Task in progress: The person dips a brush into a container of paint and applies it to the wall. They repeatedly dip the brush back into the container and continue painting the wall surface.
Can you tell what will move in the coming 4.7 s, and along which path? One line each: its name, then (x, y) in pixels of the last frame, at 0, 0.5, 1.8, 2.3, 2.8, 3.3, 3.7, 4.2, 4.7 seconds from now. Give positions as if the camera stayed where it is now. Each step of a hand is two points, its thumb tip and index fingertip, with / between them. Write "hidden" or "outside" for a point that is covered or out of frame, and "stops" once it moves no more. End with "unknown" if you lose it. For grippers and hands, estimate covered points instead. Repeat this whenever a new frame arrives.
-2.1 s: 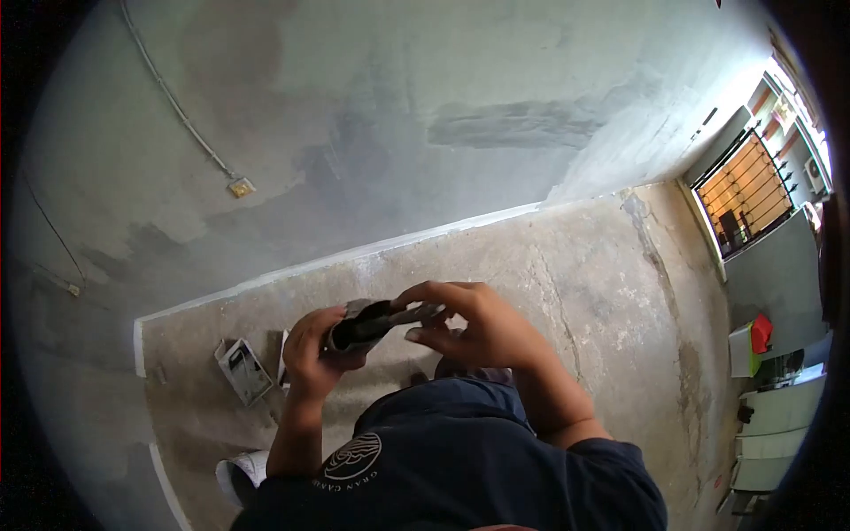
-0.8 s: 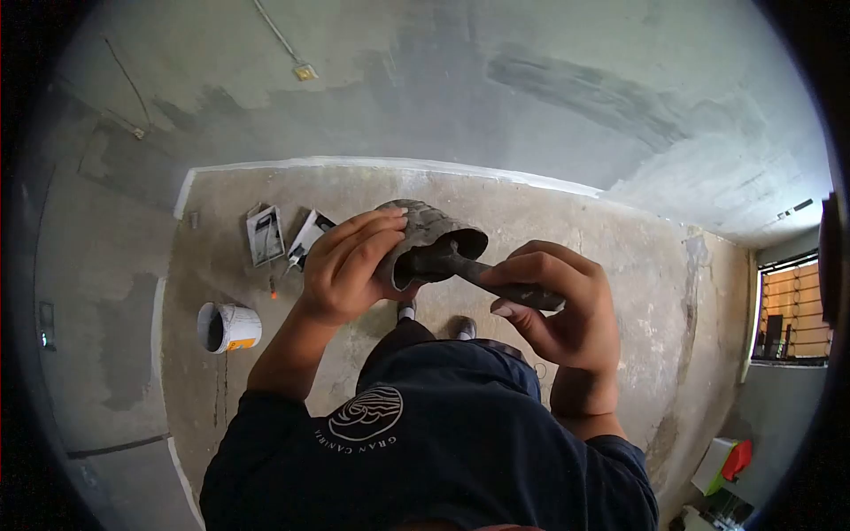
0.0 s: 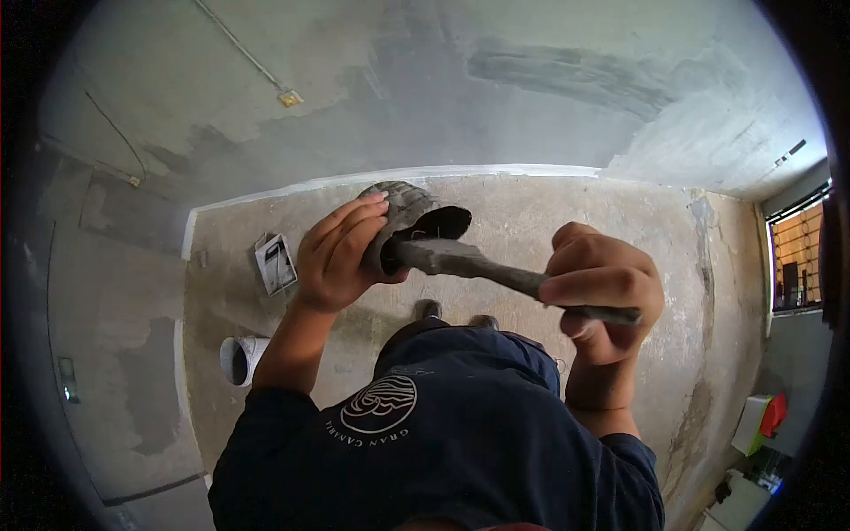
gray paint-covered plastic cup: (409, 228) (368, 174) (433, 265) (424, 272) (390, 193) (333, 136) (282, 182) (260, 129) (346, 226)
gray paintbrush: (498, 272) (398, 182) (493, 265) (467, 278) (399, 195) (342, 123) (277, 172) (251, 120) (339, 266)
left hand: (420, 262)/(384, 218) (371, 203)/(344, 161) (446, 296)/(400, 258) (436, 300)/(393, 260) (405, 226)/(360, 170) (346, 161)/(316, 113) (297, 205)/(263, 163) (271, 160)/(241, 113) (351, 264)/(315, 200)
right hand: (542, 339)/(541, 293) (423, 216)/(419, 190) (514, 260)/(516, 244) (489, 283)/(497, 265) (433, 193)/(442, 185) (356, 113)/(361, 107) (287, 162)/(293, 155) (259, 116)/(263, 108) (352, 288)/(356, 278)

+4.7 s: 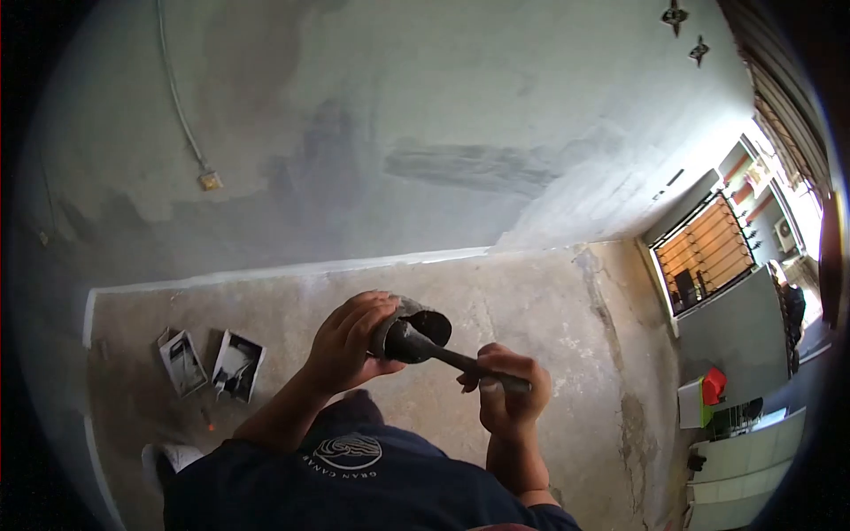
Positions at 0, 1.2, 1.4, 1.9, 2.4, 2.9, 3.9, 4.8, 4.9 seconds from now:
gray paint-covered plastic cup: (410, 329) (344, 388) (322, 451) (322, 458) (430, 368) (413, 158) (540, 145) (522, 129) (521, 128)
gray paintbrush: (457, 360) (377, 447) (351, 504) (366, 528) (471, 390) (419, 145) (573, 139) (559, 123) (559, 120)
left hand: (402, 364)/(394, 307) (352, 414)/(314, 382) (340, 468)/(294, 449) (347, 472)/(288, 455) (426, 383)/(415, 356) (405, 183)/(402, 140) (543, 164)/(540, 136) (521, 143)/(523, 117) (520, 142)/(521, 114)
right hand: (475, 373)/(483, 363) (384, 460)/(390, 442) (361, 514)/(360, 501) outside (478, 410)/(483, 395) (422, 162)/(424, 143) (570, 142)/(572, 137) (558, 133)/(565, 124) (558, 131)/(566, 122)

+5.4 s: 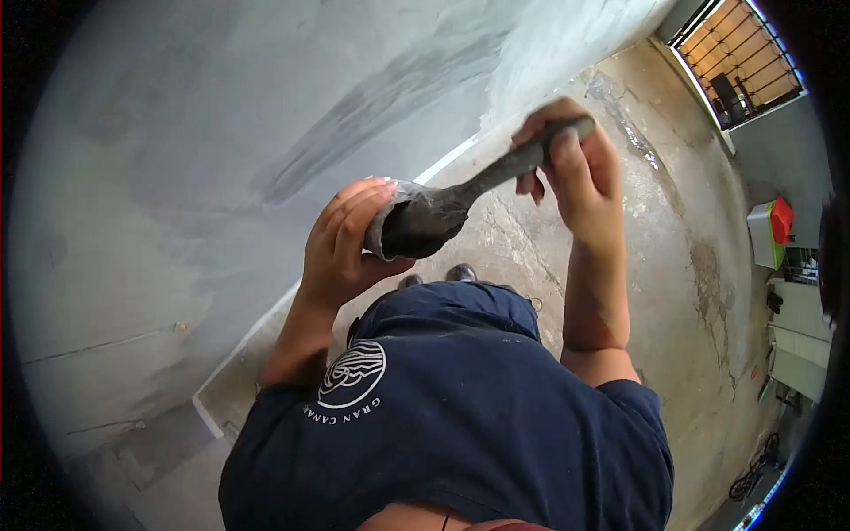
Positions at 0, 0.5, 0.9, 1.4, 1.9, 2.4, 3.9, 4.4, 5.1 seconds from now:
gray paint-covered plastic cup: (409, 223) (426, 240) (371, 275) (277, 301) (254, 316) (237, 319) (376, 154) (459, 141) (466, 139)
gray paintbrush: (481, 183) (491, 184) (413, 231) (281, 286) (258, 309) (217, 339) (464, 140) (485, 84) (431, 124)
left hand: (416, 250)/(392, 192) (433, 271)/(414, 210) (382, 303)/(354, 250) (292, 319)/(261, 285) (269, 332)/(240, 301) (253, 333)/(219, 306) (391, 171)/(360, 138) (472, 161)/(449, 124) (476, 160)/(455, 121)
right hand: (559, 130)/(520, 135) (551, 116)/(516, 133) (466, 155)/(443, 177) (291, 248)/(292, 256) (262, 294)/(265, 288) (230, 356)/(225, 349) (464, 163)/(467, 161) (483, 100)/(488, 96) (447, 141)/(446, 132)

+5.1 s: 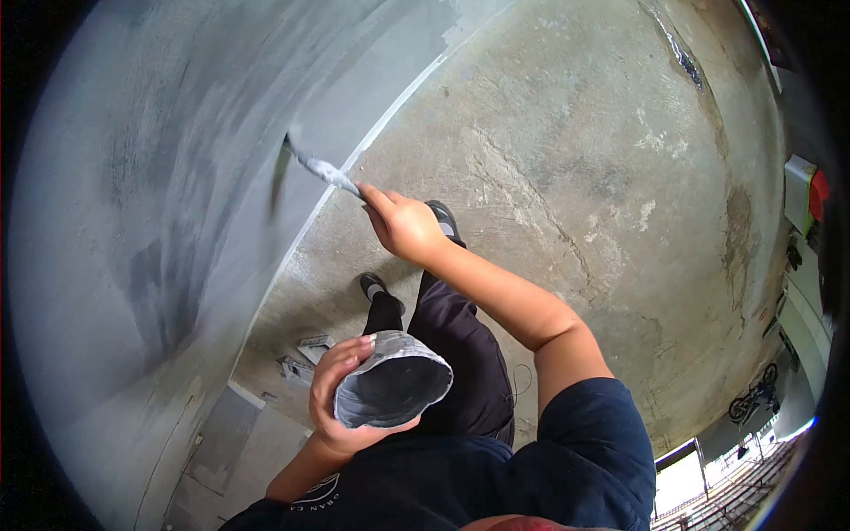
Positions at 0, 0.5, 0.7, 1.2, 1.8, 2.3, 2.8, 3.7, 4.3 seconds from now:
gray paint-covered plastic cup: (392, 381) (366, 386) (362, 387) (372, 396) (359, 410) (280, 434) (288, 443) (329, 438) (332, 429)
gray paintbrush: (332, 175) (464, 37) (351, 114) (446, 47) (274, 263) (289, 211) (282, 233) (363, 145) (309, 186)
left hand: (423, 413)/(352, 363) (399, 415)/(328, 369) (394, 415)/(325, 369) (402, 422)/(335, 380) (385, 434)/(325, 398) (302, 447)/(258, 426) (309, 455)/(266, 436) (360, 452)/(297, 430) (362, 449)/(301, 420)
right hand: (373, 203)/(367, 181) (467, 69)/(473, 59) (369, 162)/(370, 140) (460, 78)/(465, 66) (320, 277)/(304, 260) (303, 240)/(307, 227) (308, 259)/(311, 245) (371, 183)/(379, 170) (320, 228)/(325, 214)

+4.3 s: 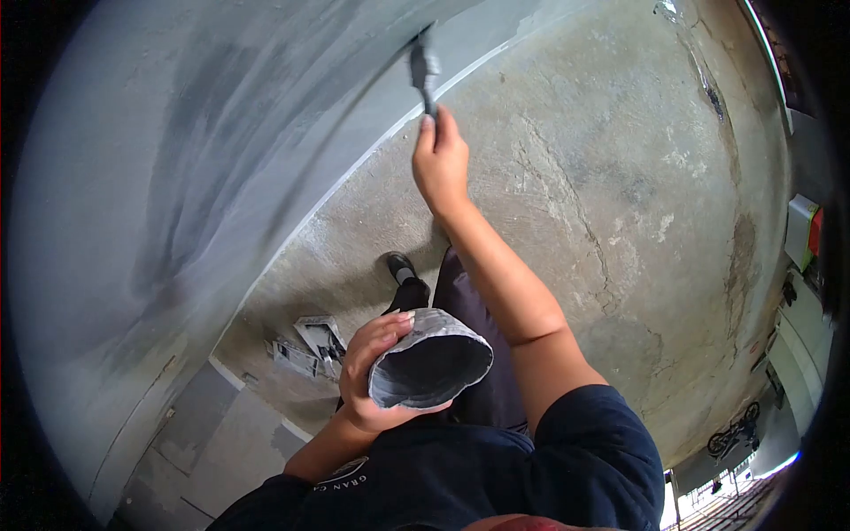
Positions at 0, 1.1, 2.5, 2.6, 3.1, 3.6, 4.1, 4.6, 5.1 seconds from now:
gray paint-covered plastic cup: (429, 361) (271, 402) (316, 395) (331, 398) (372, 393) (364, 397) (299, 410) (233, 435) (227, 472)
gray paintbrush: (426, 80) (334, 172) (333, 174) (399, 136) (349, 190) (346, 189) (307, 217) (233, 326) (245, 300)
left hand: (457, 397)/(393, 340) (291, 416)/(248, 391) (358, 417)/(275, 381) (372, 433)/(295, 381) (410, 421)/(325, 378) (387, 409)/(321, 385) (328, 432)/(267, 397) (253, 441)/(213, 431) (245, 475)/(209, 469)
right hand: (428, 124)/(431, 116) (343, 212)/(356, 196) (366, 206)/(366, 192) (406, 176)/(416, 166) (359, 242)/(366, 227) (353, 243)/(362, 226) (335, 263)/(333, 247) (266, 342)/(253, 332) (266, 324)/(267, 311)

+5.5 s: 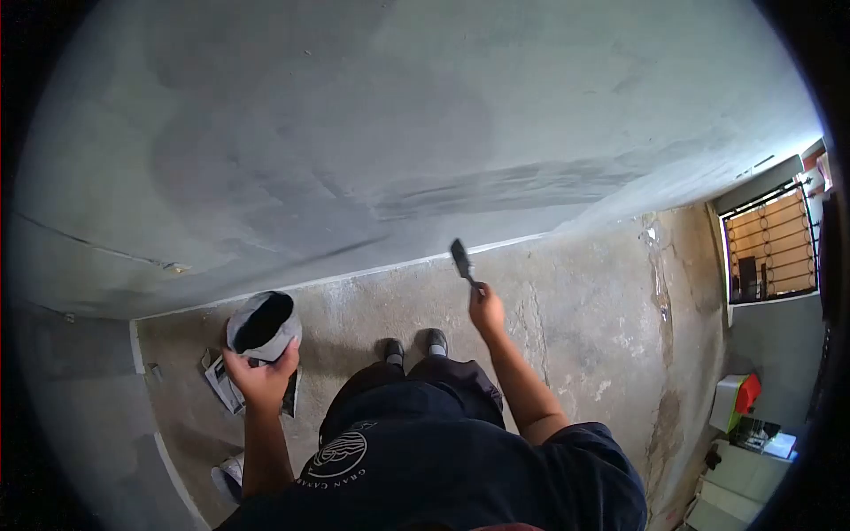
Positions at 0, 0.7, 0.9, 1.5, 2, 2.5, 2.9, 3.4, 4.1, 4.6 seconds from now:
gray paint-covered plastic cup: (263, 327) (208, 329) (181, 292) (236, 248) (249, 307) (260, 304) (221, 278) (213, 273) (209, 268) (224, 254)
gray paintbrush: (465, 267) (422, 253) (442, 250) (423, 233) (400, 244) (419, 241) (380, 245) (414, 246) (385, 252) (421, 257)
left hand: (292, 344)/(240, 318) (228, 339)/(188, 329) (201, 305)/(161, 293) (263, 276)/(214, 229) (281, 327)/(226, 295) (288, 328)/(234, 291) (240, 300)/(201, 263) (226, 295)/(198, 254) (223, 290)/(197, 251) (237, 279)/(209, 233)
right hand: (474, 290)/(475, 288) (439, 271)/(442, 264) (448, 275)/(453, 269) (435, 256)/(438, 253) (417, 268)/(420, 266) (421, 268)/(426, 262) (391, 272)/(396, 265) (404, 269)/(414, 267) (380, 277)/(389, 273) (418, 275)/(423, 279)

